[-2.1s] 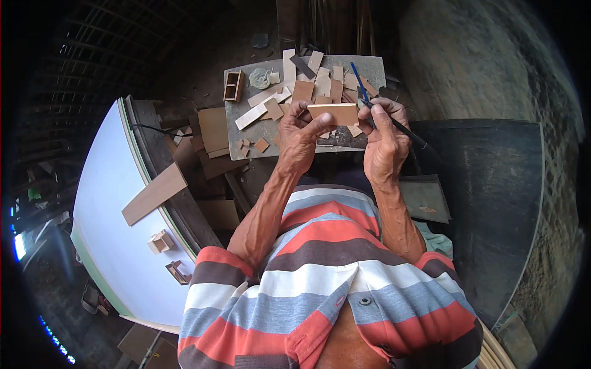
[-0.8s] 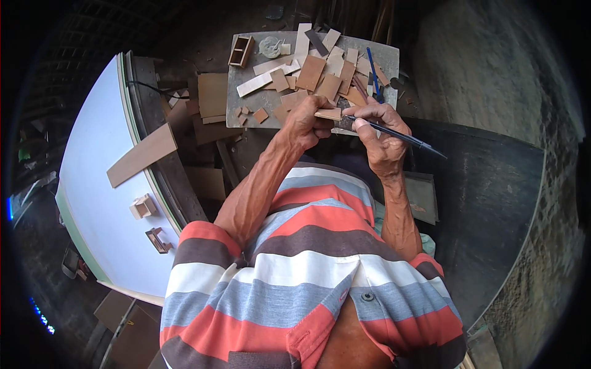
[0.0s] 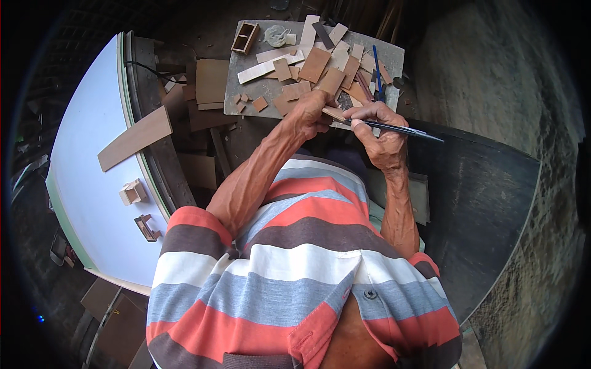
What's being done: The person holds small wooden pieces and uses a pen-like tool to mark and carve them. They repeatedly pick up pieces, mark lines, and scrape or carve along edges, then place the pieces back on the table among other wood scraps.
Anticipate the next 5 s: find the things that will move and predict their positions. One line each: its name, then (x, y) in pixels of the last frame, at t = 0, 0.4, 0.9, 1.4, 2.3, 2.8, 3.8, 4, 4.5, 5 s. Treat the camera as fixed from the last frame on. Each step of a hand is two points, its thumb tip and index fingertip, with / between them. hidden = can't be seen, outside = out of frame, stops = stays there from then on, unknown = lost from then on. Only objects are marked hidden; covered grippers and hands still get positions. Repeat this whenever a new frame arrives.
dark blue pen: (395, 129) (394, 128) (394, 128) (392, 128) (390, 127) (390, 129) (412, 144) (410, 142) (411, 135) (415, 133)
small wooden piece with raised edge: (334, 113) (334, 114) (335, 114) (335, 115) (335, 117) (335, 117) (346, 100) stops
left hand: (334, 102)/(334, 104) (333, 102)/(334, 104) (332, 101)/(334, 103) (332, 100)/(335, 105) (333, 103)/(335, 106) (333, 104)/(334, 107) (342, 105)/(341, 93) stops
right hand: (357, 122)/(355, 118) (357, 121)/(356, 117) (357, 121)/(355, 118) (355, 123)/(353, 120) (354, 124)/(351, 122) (358, 123)/(354, 121) (383, 107)/(387, 104) (381, 105)/(384, 103) (378, 106)/(382, 103) (388, 104)/(389, 97)

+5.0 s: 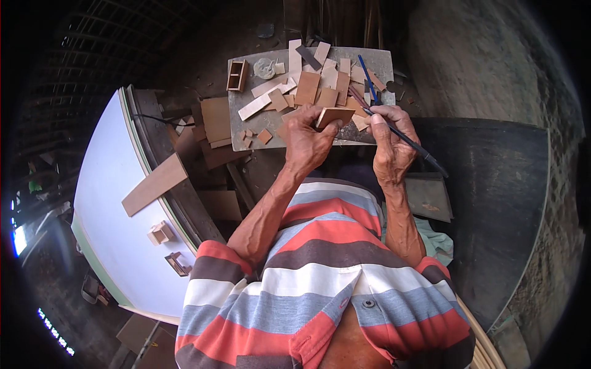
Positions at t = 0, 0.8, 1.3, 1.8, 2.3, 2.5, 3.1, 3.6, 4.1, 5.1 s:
dark blue pen: (406, 140) (396, 129) (395, 126) (394, 125) (387, 126) (370, 117) (335, 115) (369, 127) (376, 150) (379, 157)
small wooden piece with raised edge: (335, 118) (342, 119) (343, 118) (343, 117) (317, 126) (308, 138) (288, 136) (305, 120) (314, 93) (320, 95)
flat brown rectangular wood panel: (327, 98) (327, 98) (327, 98) (327, 98) (327, 98) (327, 98) (327, 103) (330, 117) stops
left hand: (336, 121)/(332, 113) (341, 130)/(340, 123) (340, 129)/(339, 123) (340, 129)/(339, 124) (317, 122)/(317, 123) (306, 132)/(307, 126) (284, 136)/(279, 127) (295, 117)/(299, 110) (325, 105)/(314, 86) (330, 109)/(326, 94)
right hand: (375, 118)/(374, 111) (360, 115)/(358, 113) (359, 114)/(358, 113) (360, 114)/(358, 115) (364, 109)/(359, 110) (353, 104)/(351, 108) (329, 112)/(341, 109) (343, 122)/(351, 118) (348, 128)/(353, 127) (348, 131)/(355, 135)

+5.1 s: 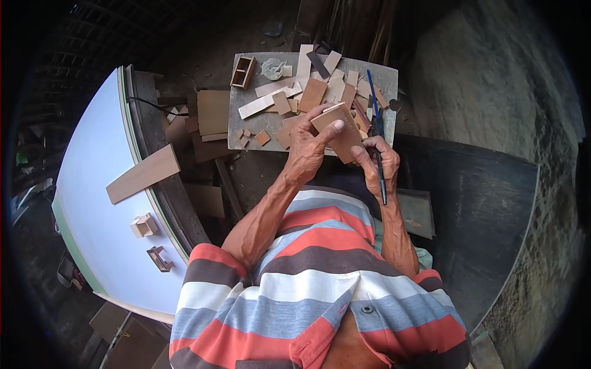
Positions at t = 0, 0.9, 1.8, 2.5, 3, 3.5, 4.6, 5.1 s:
dark blue pen: (380, 175) (385, 177) (397, 170) (382, 153) (385, 168) (395, 165) (376, 125) (378, 160)
small wooden piece with raised edge: (332, 108) (343, 110) (340, 113) (336, 109) (334, 107) (331, 111) (304, 126) (316, 126)
flat brown rectangular wood panel: (340, 134) (348, 135) (350, 134) (348, 139) (335, 131) (332, 130) (352, 114) (355, 114)
left hand: (341, 123)/(337, 108) (341, 119)/(335, 108) (349, 127)/(341, 112) (351, 126)/(342, 114) (330, 115)/(324, 106) (316, 109)/(323, 102) (296, 119)/(301, 120) (311, 117)/(315, 117)
right hand: (354, 146)/(359, 151) (359, 147)/(364, 152) (379, 142)/(383, 137) (365, 129)/(368, 124) (371, 153)/(373, 154) (373, 134)/(370, 136) (368, 116)/(371, 110) (357, 145)/(357, 140)

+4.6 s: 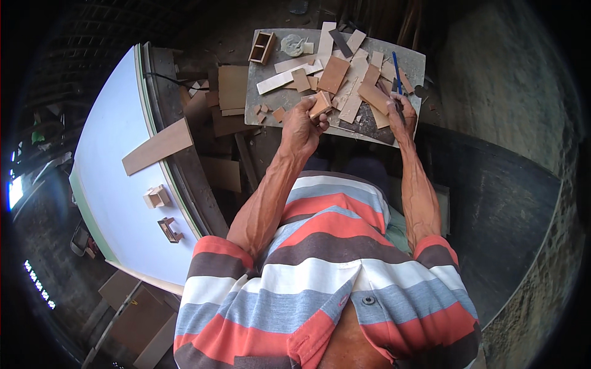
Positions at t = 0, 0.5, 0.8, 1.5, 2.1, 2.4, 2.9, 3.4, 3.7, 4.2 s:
dark blue pen: (399, 111) (395, 147) (400, 140) (384, 108) (414, 139) (445, 158) (443, 161) (424, 179) (463, 195) (484, 231)
small wooden piece with raised edge: (320, 104) (333, 105) (337, 104) (310, 108) (337, 99) (377, 91) (383, 99) (373, 81) (440, 90) (485, 126)
flat brown rectangular wood panel: (374, 97) (374, 95) (374, 95) (373, 92) (367, 122) (403, 136) (397, 145) (405, 145) (437, 157) (479, 192)
left hand: (312, 97)/(318, 98) (329, 96)/(333, 96) (334, 96)/(335, 93) (306, 104)/(307, 101) (332, 90)/(338, 93) (371, 79)/(375, 82) (375, 91)/(377, 90) (359, 75)/(372, 78) (431, 75)/(433, 79) (484, 111)/(484, 118)
right hand: (391, 100)/(394, 95) (374, 128)/(374, 122) (379, 112)/(375, 111) (383, 105)/(383, 95) (380, 126)/(387, 125) (414, 140)/(421, 140) (411, 143)/(417, 142) (411, 157)/(418, 155) (455, 160)/(433, 163) (486, 197)/(490, 198)

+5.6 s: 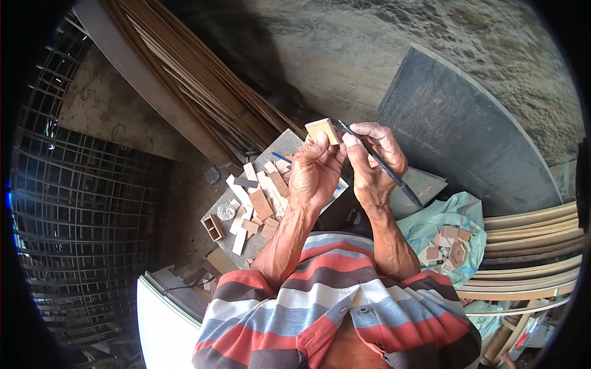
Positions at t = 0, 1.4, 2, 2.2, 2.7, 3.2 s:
dark blue pen: (380, 163) (397, 171) (396, 178) (398, 177) (396, 175) (393, 170)
small wooden piece with raised edge: (322, 131) (334, 153) stops
left hand: (320, 135)/(326, 126) (332, 156)/(338, 146) (333, 160)/(338, 150) (334, 162)/(340, 150) (333, 158)/(337, 148) (332, 155)/(337, 146)
right hand: (352, 140)/(355, 130) (361, 151)/(363, 148) (360, 158)/(361, 156) (363, 156)/(364, 153) stops

